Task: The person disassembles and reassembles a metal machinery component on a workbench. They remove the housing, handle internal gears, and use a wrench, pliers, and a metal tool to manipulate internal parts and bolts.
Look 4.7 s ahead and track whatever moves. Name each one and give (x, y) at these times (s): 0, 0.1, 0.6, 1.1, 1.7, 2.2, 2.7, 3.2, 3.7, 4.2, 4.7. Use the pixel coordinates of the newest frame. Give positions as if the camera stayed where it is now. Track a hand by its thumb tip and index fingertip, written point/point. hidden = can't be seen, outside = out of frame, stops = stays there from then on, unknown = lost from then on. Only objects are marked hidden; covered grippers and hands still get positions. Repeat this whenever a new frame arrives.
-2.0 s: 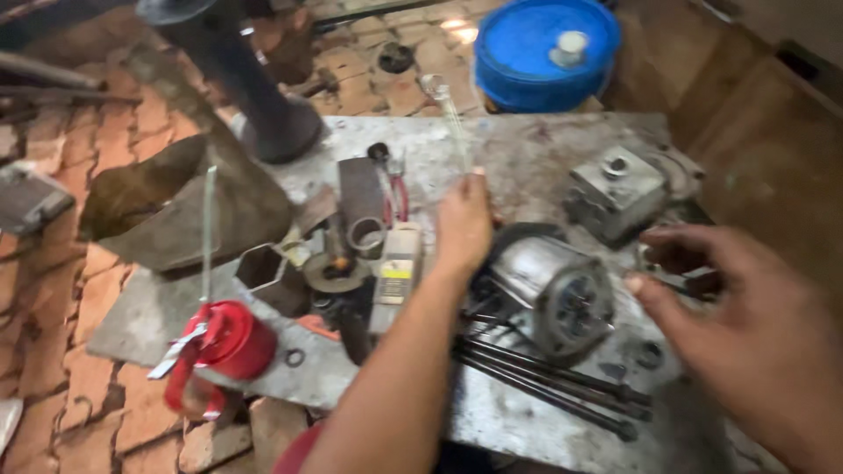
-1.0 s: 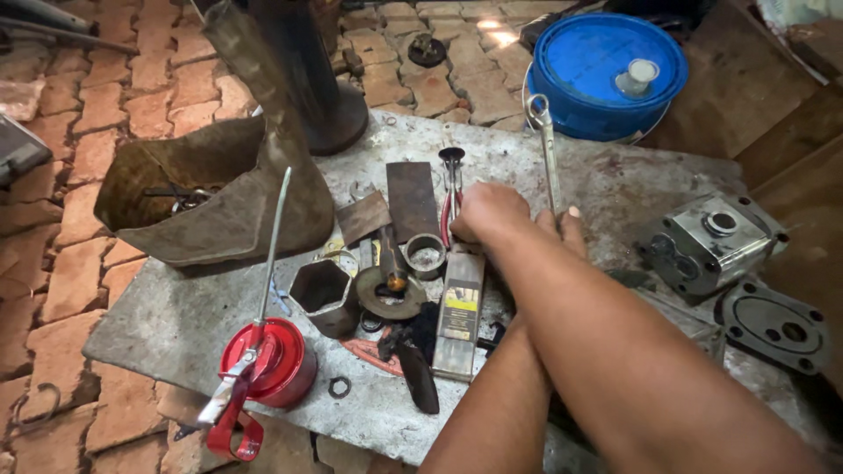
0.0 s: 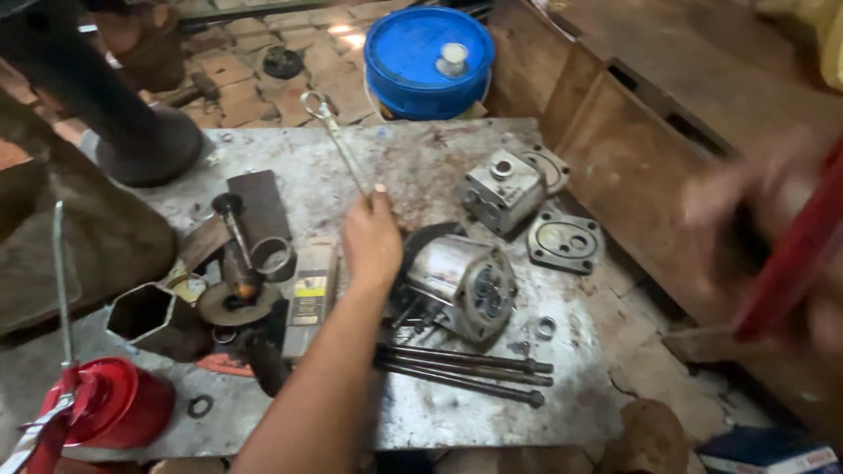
silver ring wrench: (353, 167) (349, 162) (358, 165) (366, 157) (365, 156) (362, 155) (361, 143) (374, 143) stops
red-handled pliers: (797, 244) (771, 286) (639, 366) (566, 338) (596, 298) (569, 301) (546, 304) (541, 308) (501, 300) (541, 315) (518, 363)
metal pump body with drive gear: (454, 280) (451, 279) (444, 284) (437, 281) (428, 285) (411, 286) (400, 286) stops
left hand: (380, 186)/(387, 207) (380, 184)/(387, 205) (384, 185)/(390, 206) (389, 179)/(396, 202) (386, 179)/(392, 199) (379, 175)/(382, 197) (380, 171)/(380, 192) (390, 168)/(389, 188) stops
right hand: (640, 200)/(605, 165) (668, 282)/(617, 257) (667, 442)/(625, 405) (608, 367)/(575, 386) (618, 354)/(613, 305) (584, 335)/(559, 294) (568, 345)/(546, 307) (565, 349)/(545, 311) (544, 362)/(521, 330) (561, 345)/(550, 333) (562, 386)/(531, 400)

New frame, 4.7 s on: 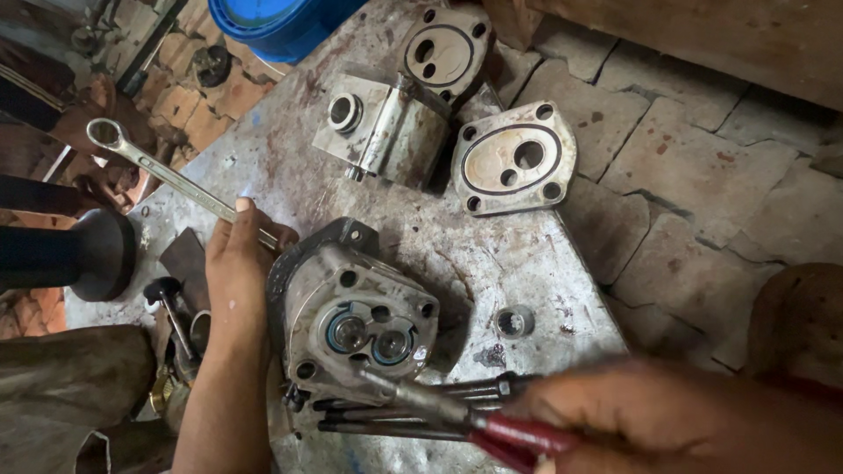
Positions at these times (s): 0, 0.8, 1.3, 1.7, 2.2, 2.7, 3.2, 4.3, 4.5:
red-handled pliers: (481, 421) (482, 387) (496, 367) (505, 342) (473, 328) (467, 330) (440, 334) (453, 284) (449, 288)
right hand: (539, 468)/(523, 465) (557, 451)/(511, 459) (572, 363)/(525, 371) (581, 392)/(551, 350) (558, 372)/(515, 367) (539, 370)/(536, 392) (496, 407)/(566, 434) (418, 314)/(413, 304) (400, 316)/(401, 311)

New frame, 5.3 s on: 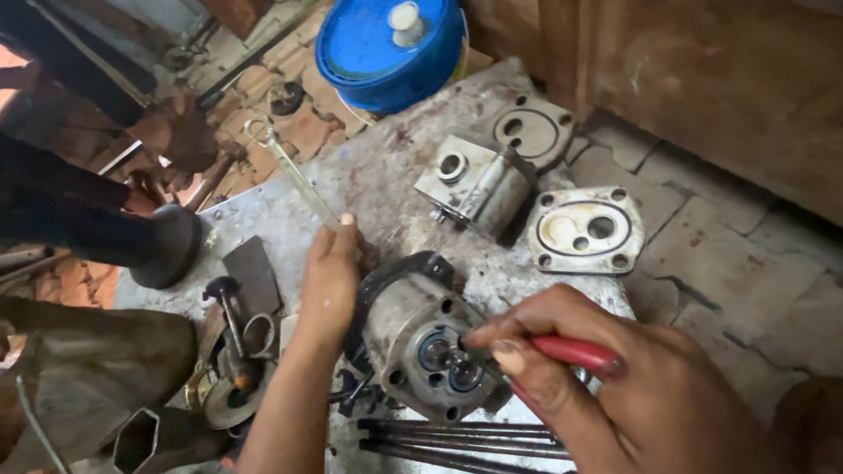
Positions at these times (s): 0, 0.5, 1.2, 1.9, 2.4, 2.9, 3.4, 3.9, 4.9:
silver ring wrench: (307, 194) (309, 193) (321, 193) (321, 195) (319, 196) (324, 194) (342, 185) (385, 165) (403, 162)
red-handled pliers: (540, 350) (503, 395) (481, 410) (463, 414) (456, 422) (477, 443) (462, 450) (466, 444) outside
metal pump body with drive gear: (419, 336) (426, 341) (434, 340) (432, 338) (432, 339) (438, 337) (443, 332) (446, 328) (427, 334)
left hand: (348, 220)/(361, 244) (353, 219)/(365, 243) (359, 218)/(371, 245) (360, 219)/(373, 247) (359, 219)/(371, 244) (361, 218)/(373, 244) (373, 211)/(382, 232) (410, 205)/(408, 226) (436, 215)/(403, 204)
right hand: (512, 354)/(495, 346) (524, 372)/(511, 353) (542, 371)/(524, 347) (541, 366)/(525, 348) (535, 374)/(522, 354) (533, 406)/(526, 385) (534, 402)/(531, 387) (524, 391)/(523, 386) (521, 469)/(455, 394)

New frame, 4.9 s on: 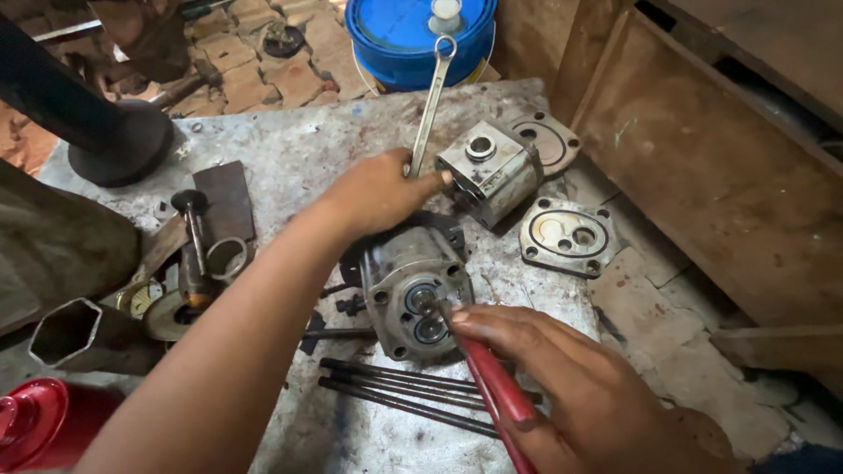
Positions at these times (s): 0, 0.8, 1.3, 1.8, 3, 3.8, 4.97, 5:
silver ring wrench: (427, 125) (485, 133) (590, 219) (620, 283) (589, 328) (582, 310) (579, 322) (578, 322)
red-handled pliers: (477, 353) outside outside outside outside (267, 379) (258, 385) (259, 386)
metal pump body with drive gear: (412, 283) (408, 313) (424, 345) (433, 331) (378, 324) stops
left hand: (446, 181)/(409, 166) (472, 260)/(449, 173) (511, 322)/(529, 217) (463, 368)/(435, 221) (161, 304)/(124, 278) (313, 343)/(302, 341) (311, 354)/(314, 398) (312, 354)/(314, 401)
right hand: (502, 390)/(467, 316) (570, 323)/(571, 255) (623, 245)/(649, 180) (666, 319)/(701, 291) (626, 378)/(639, 337) (607, 347)/(615, 320) (594, 354)/(592, 312) (592, 357)/(592, 313)

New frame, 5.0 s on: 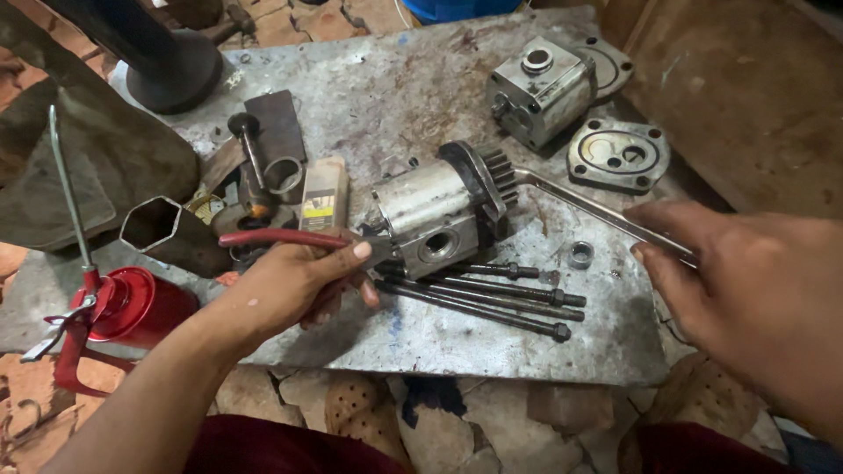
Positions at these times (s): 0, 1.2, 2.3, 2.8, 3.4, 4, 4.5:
silver ring wrench: (626, 224) (604, 254) (601, 252) (608, 253) (599, 289) (634, 278) (654, 182)
red-handled pliers: (336, 246) (367, 296) (401, 288) stops
metal pump body with drive gear: (437, 211) (437, 211) (437, 211) (437, 211) (430, 209) (427, 209) (420, 214)
left hand: (367, 248)/(365, 295) (394, 288)/(387, 251) (411, 285)/(407, 263) (414, 276)/(410, 238) (414, 278)/(413, 241) (417, 281)/(416, 243) (418, 281)/(418, 252)
right hand: (638, 252)/(639, 218) (629, 296)/(617, 248) (626, 307)/(608, 263) (628, 298)/(609, 247) (603, 375)/(590, 310) (580, 255)/(580, 240) (598, 166)/(586, 194)

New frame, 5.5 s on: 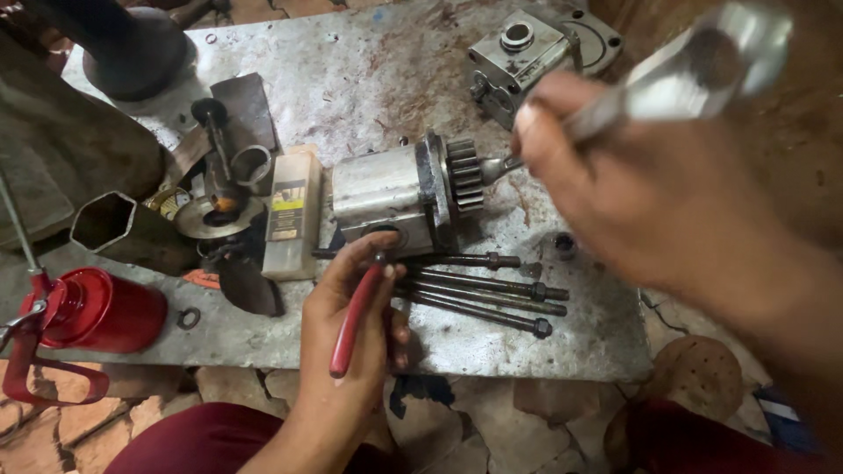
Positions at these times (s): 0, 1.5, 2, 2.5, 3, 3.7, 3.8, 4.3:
silver ring wrench: (593, 118) (618, 188) (611, 265) (591, 288) (586, 277) (573, 278) (571, 275) (578, 279)
red-handled pliers: (371, 279) (368, 267) (368, 264) (364, 266) (369, 273) (377, 305) (379, 328) (379, 308)
left hand: (394, 269)/(394, 237) (394, 261)/(396, 231) (392, 259)/(396, 232) (390, 257)/(393, 229) (394, 270)/(384, 227) (362, 255)/(338, 255) (378, 277)/(343, 265) (385, 334)/(349, 308)
right hand: (547, 139)/(572, 169) (545, 166)/(542, 171) (548, 232)/(541, 227) (546, 258)/(539, 248) (547, 250)/(535, 236) (544, 262)/(533, 246) stops

